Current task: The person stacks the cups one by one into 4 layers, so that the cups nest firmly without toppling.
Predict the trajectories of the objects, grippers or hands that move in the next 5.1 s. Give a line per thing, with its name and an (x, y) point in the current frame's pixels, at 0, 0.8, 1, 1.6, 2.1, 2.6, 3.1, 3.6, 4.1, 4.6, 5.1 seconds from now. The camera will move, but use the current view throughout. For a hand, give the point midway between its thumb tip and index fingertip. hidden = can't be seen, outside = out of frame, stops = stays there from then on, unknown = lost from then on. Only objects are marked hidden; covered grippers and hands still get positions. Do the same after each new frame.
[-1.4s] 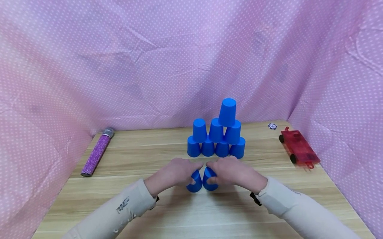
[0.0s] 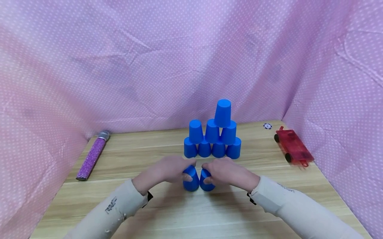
blue plastic cup: (191, 179) (188, 141) (190, 129) (197, 114) (200, 112) (202, 112) stops
left hand: (191, 177) (188, 134) (190, 123) (195, 105) (200, 102) (204, 103) (205, 105) (205, 104) (206, 103) (206, 103) (188, 101)

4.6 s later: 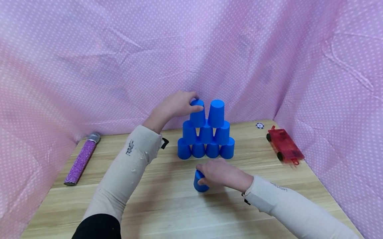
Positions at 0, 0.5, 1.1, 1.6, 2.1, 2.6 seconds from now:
left hand: (199, 103) (181, 101) (174, 147) (180, 151) stops

